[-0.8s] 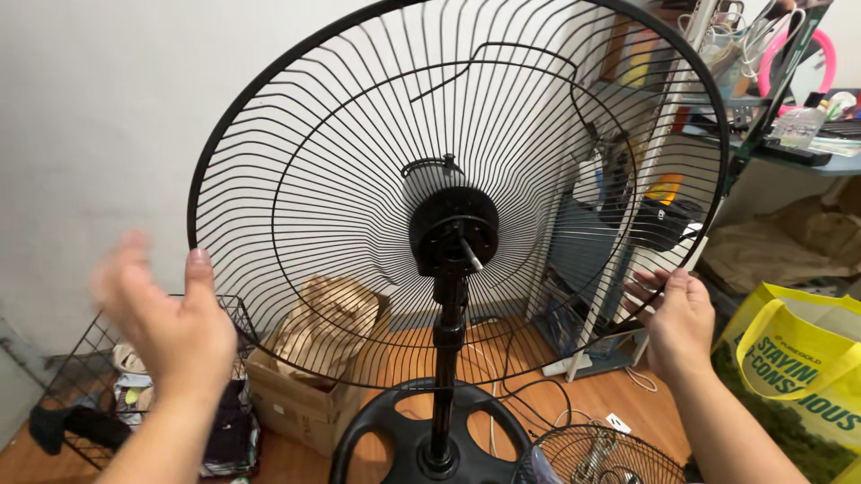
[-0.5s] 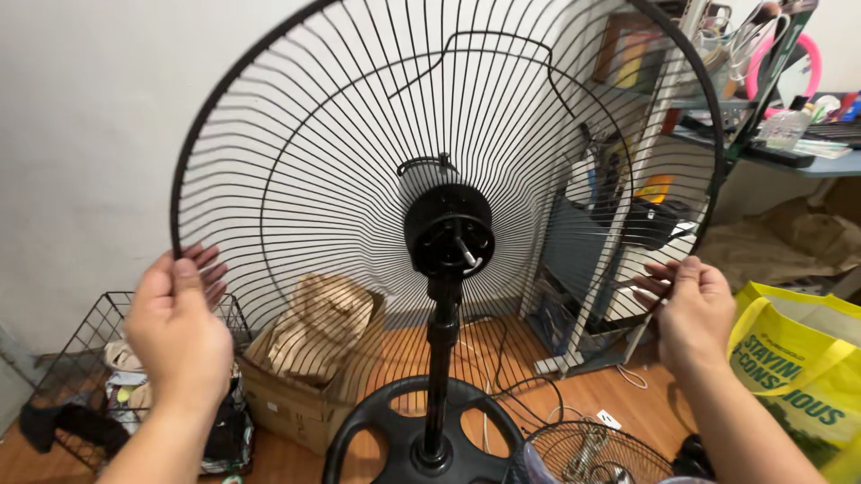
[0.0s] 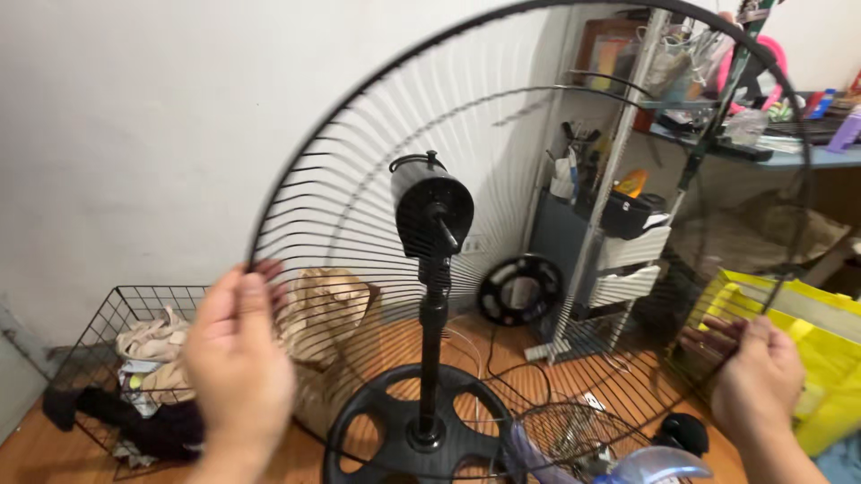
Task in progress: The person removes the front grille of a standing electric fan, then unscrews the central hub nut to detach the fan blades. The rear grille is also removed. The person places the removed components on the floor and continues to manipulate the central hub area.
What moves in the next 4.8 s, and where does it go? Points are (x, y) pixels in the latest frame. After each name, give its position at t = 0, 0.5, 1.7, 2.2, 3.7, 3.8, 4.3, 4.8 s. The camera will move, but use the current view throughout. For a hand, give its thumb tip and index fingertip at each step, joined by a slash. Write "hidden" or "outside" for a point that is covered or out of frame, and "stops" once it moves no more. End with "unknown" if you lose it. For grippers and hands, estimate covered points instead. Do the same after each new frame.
black wire rear fan grille: (519, 289) (678, 423) outside outside outside outside outside (548, 482)
left hand: (258, 281)/(274, 266) (487, 378)/(491, 332) (494, 468)/(485, 440) (503, 477)/(495, 437) (459, 475)/(458, 454) (445, 475)/(442, 452) (422, 475)/(414, 451) outside/(421, 452)
right hand: (763, 320)/(737, 322) outside outside outside outside outside (698, 483)/(701, 477) (686, 477)/(689, 457)

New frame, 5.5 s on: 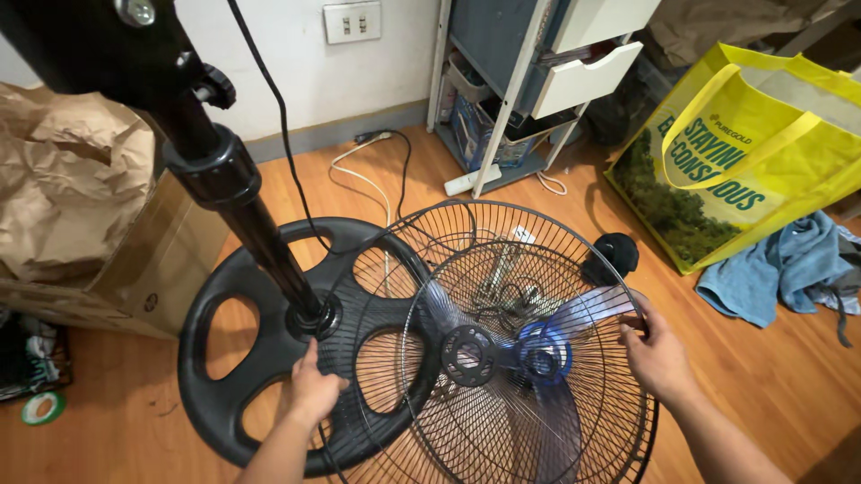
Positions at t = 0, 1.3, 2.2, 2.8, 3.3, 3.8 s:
black wire rear fan grille: (467, 356) (464, 378) (456, 387) stops
left hand: (343, 383)/(308, 341) (354, 396)/(323, 351) (200, 344)/(91, 214) unknown
right hand: (624, 327)/(633, 298) (604, 336)/(641, 308) (490, 289)/(540, 214) (405, 353)/(490, 194) (430, 328)/(508, 194) (441, 337)/(509, 213)

